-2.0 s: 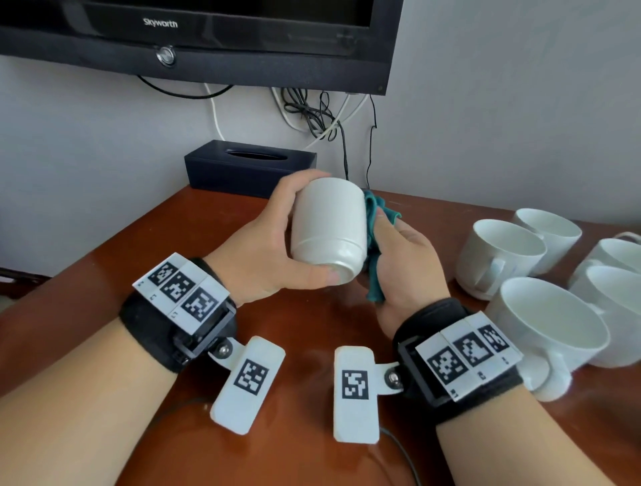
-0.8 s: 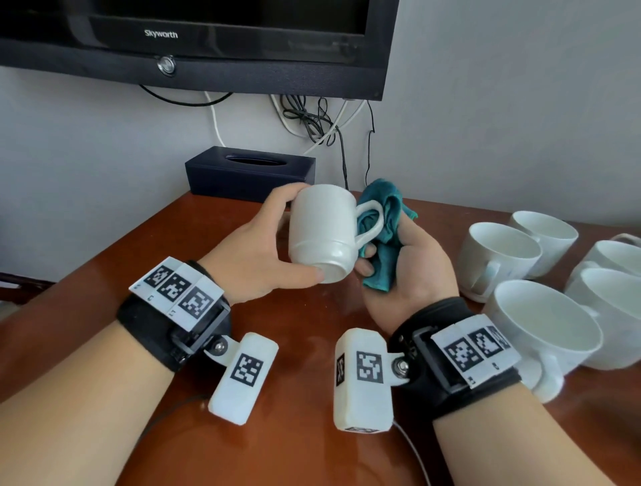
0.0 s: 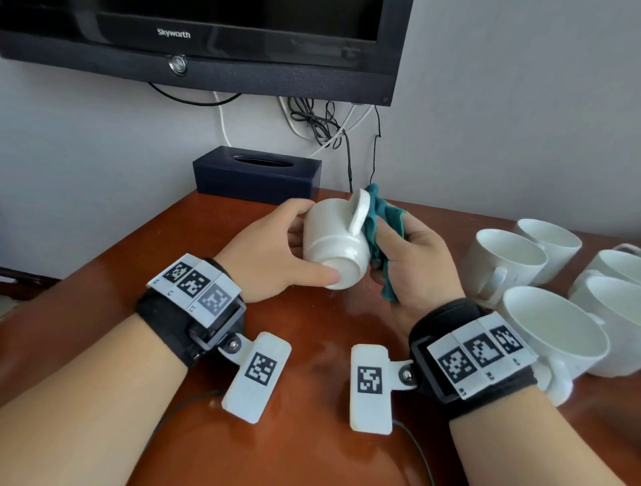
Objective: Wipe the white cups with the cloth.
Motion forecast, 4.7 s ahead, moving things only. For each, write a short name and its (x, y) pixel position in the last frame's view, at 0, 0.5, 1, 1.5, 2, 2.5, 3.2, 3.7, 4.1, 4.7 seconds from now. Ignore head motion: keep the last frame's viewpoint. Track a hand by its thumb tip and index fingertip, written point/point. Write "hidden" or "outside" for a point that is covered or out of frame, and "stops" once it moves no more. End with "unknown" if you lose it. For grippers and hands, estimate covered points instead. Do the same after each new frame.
white cup: (335, 241) (319, 226) (305, 224) (308, 235) (316, 229) (337, 251) (339, 252) (322, 225) (336, 238) (311, 222)
teal cloth: (382, 230) (374, 239) (356, 234) (351, 240) (364, 250) (379, 234) (381, 232) (360, 226) (379, 237) (364, 248)
left hand: (342, 282)/(327, 210) (336, 252)/(308, 185) (321, 249)/(294, 189) (325, 255)/(305, 203) (328, 255)/(305, 198) (338, 279)/(328, 219) (327, 266)/(329, 228) (328, 228)/(327, 232) (335, 266)/(329, 208) (326, 255)/(307, 180)
right hand: (376, 222)/(364, 211) (363, 221)/(360, 228) (360, 219)/(353, 213) (348, 236)/(343, 229) (361, 235)/(355, 232) (375, 222)/(364, 211) (381, 220)/(370, 214) (360, 221)/(351, 206) (379, 220)/(365, 223) (371, 229)/(358, 238)

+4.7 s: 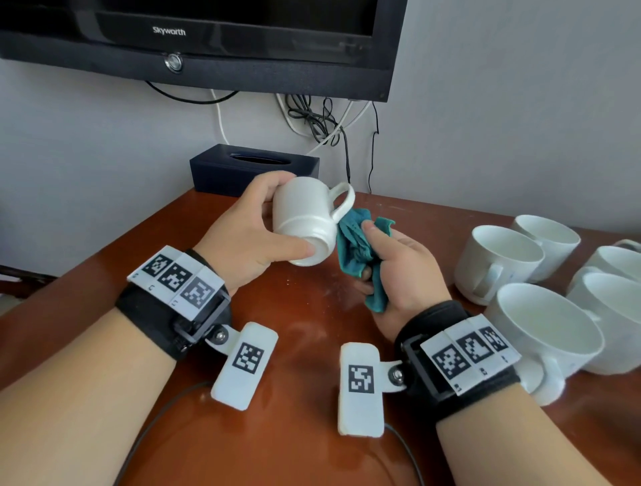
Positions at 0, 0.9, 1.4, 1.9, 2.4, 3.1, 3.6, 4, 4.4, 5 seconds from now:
white cup: (304, 219) (304, 238) (308, 243) (311, 248) (278, 208) (305, 225) (323, 217) (312, 230) (313, 216) (320, 210)
teal cloth: (359, 246) (347, 240) (349, 241) (363, 232) (337, 246) (353, 244) (350, 271) (352, 229) (358, 257) (362, 260)
left hand: (319, 252)/(300, 176) (318, 265)/(313, 185) (323, 263)/(312, 190) (322, 273)/(318, 197) (297, 229)/(269, 160) (318, 258)/(295, 189) (324, 245)/(301, 191) (324, 248)/(295, 210) (299, 201)/(310, 211) (285, 192)/(310, 201)
right hand: (366, 226)/(352, 235) (347, 235)/(346, 217) (347, 238)/(346, 220) (369, 225)/(366, 204) (345, 240)/(330, 234) (356, 228)/(343, 233) (351, 244)/(337, 247) (350, 220)/(340, 210) (364, 236)/(361, 222) (356, 220)/(346, 225)

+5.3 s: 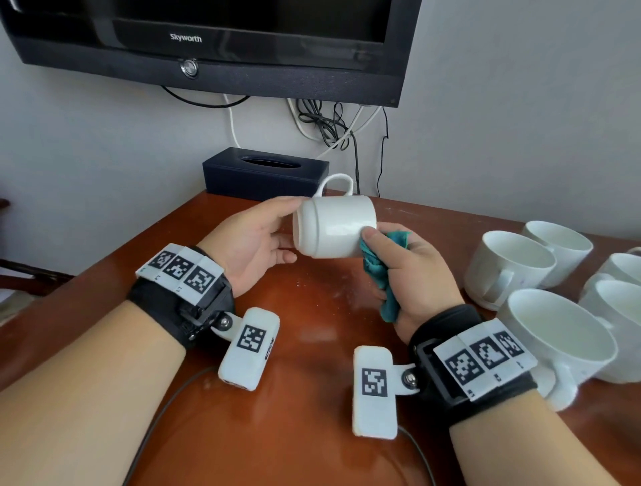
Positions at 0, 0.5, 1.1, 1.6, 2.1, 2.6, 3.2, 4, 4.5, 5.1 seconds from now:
white cup: (335, 226) (326, 246) (324, 240) (314, 249) (332, 209) (373, 199) (373, 198) (377, 180) (373, 185) (373, 185)
teal cloth: (381, 264) (374, 262) (373, 261) (363, 268) (362, 236) (377, 209) (376, 213) (481, 143) outside outside
left hand: (298, 199)/(316, 203) (315, 248)/(308, 217) (316, 244)/(291, 246) (290, 246)/(281, 252) (303, 198)/(304, 202) (350, 186)/(347, 187) (349, 196)/(347, 190) (398, 165)/(399, 173) (576, 354)/(490, 358) (561, 401)/(525, 402)
right hand: (369, 229)/(362, 233) (356, 241)/(353, 239) (372, 235)/(363, 235) (358, 242)/(349, 244) (364, 214)/(361, 186) (379, 195)/(376, 195) (377, 196)/(383, 185) (486, 112)/(488, 114) outside outside

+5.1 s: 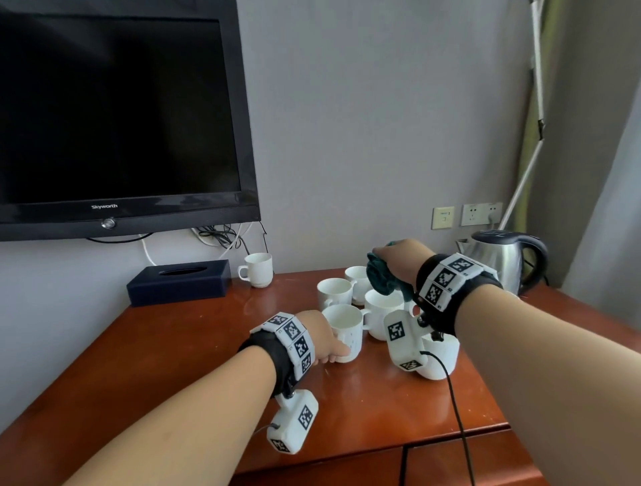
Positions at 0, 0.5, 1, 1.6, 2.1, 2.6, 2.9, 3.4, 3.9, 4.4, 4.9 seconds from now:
teal cloth: (384, 275) (345, 274) (293, 297) (294, 309) (294, 308) (286, 308) (287, 305) (288, 302) (289, 297) (286, 295) (287, 286)
white cup with blue marks: (343, 332) (320, 339) (251, 325) (259, 320) stops
left hand: (342, 351)/(330, 358) (303, 309)/(294, 325) (234, 296)/(231, 315) (242, 300)/(240, 311) (246, 296)/(245, 315) (249, 299)/(251, 306) (254, 301)/(249, 298) (250, 302)/(247, 293) (271, 330)/(249, 291) (270, 330)/(250, 291) (270, 334)/(254, 296)
right hand: (377, 247)/(383, 260) (331, 254)/(338, 264) (278, 291)/(280, 290) (282, 297)/(282, 294) (282, 296)/(283, 295) (286, 294)/(285, 285) (280, 299)/(283, 288) (285, 292)/(288, 285) (293, 285)/(291, 277) (281, 302)/(281, 277) (288, 286)/(290, 270)

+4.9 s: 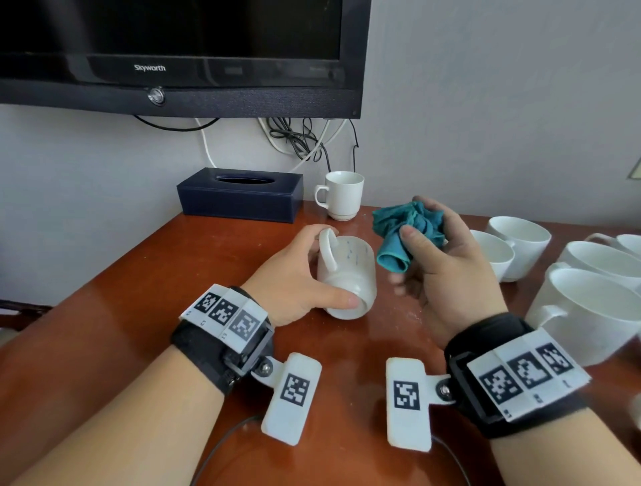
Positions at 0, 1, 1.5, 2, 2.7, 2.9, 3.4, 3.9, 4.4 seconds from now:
teal cloth: (403, 230) (366, 265) (383, 251) (357, 275) (386, 253) (357, 271) (402, 245) (379, 263) (385, 263)
white cup with blue marks: (347, 276) (345, 277) (354, 280) (335, 264) (357, 277) (333, 263) (368, 284) (335, 255) (334, 247)
left hand: (360, 304)/(340, 235) (363, 311)/(351, 235) (366, 322)/(361, 236) (360, 294)/(332, 226) (370, 302)/(359, 232) (356, 284)/(337, 230) (371, 320)/(370, 239) (355, 267)/(328, 223) (350, 263)/(323, 214)
right hand: (405, 231)/(414, 202) (361, 268)/(355, 252) (381, 246)/(372, 230) (349, 278)/(339, 263) (377, 243)/(369, 230) (350, 269)/(344, 252) (395, 230)/(386, 220) (368, 255)/(362, 240) (374, 252)/(366, 241)

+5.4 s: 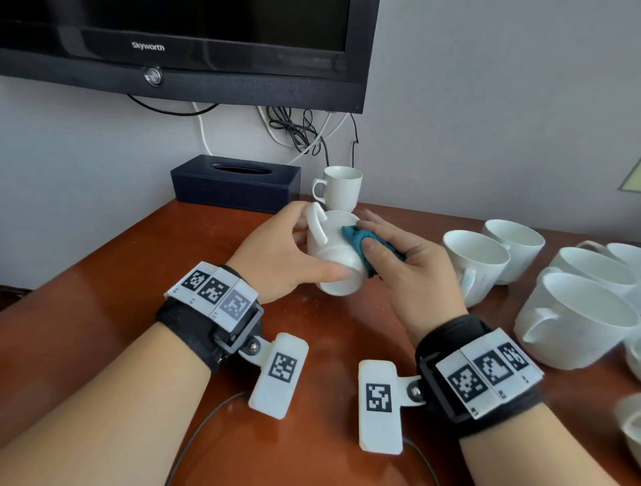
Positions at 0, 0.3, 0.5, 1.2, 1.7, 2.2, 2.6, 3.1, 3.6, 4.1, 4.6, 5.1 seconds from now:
teal cloth: (363, 243) (381, 238) (361, 244) (395, 236) (359, 249) (383, 242) (357, 256) (376, 243) (377, 246) (376, 254) (373, 259) (370, 264)
white cup with blue marks: (335, 252) (348, 261) (332, 246) (351, 264) (325, 243) (351, 269) (327, 253) (350, 273) (343, 270) (340, 272) (338, 277) (329, 276)
left hand: (352, 274)/(330, 217) (353, 292)/(344, 222) (349, 267)/(323, 212) (355, 293)/(347, 222) (344, 262)/(319, 207) (357, 301)/(351, 227) (351, 276)/(330, 216) (366, 310)/(358, 225) (347, 297)/(336, 199) (342, 296)/(337, 234) (337, 300)/(333, 239) (336, 306)/(334, 230)
right hand: (364, 242)/(360, 219) (381, 230)/(376, 217) (362, 240)/(357, 219) (389, 234)/(399, 205) (358, 251)/(353, 234) (383, 237)/(378, 225) (355, 257)/(351, 243) (371, 242)/(364, 229) (374, 239)/(369, 232) (374, 243)/(369, 236) (370, 249)/(365, 242) (367, 254)/(363, 245)

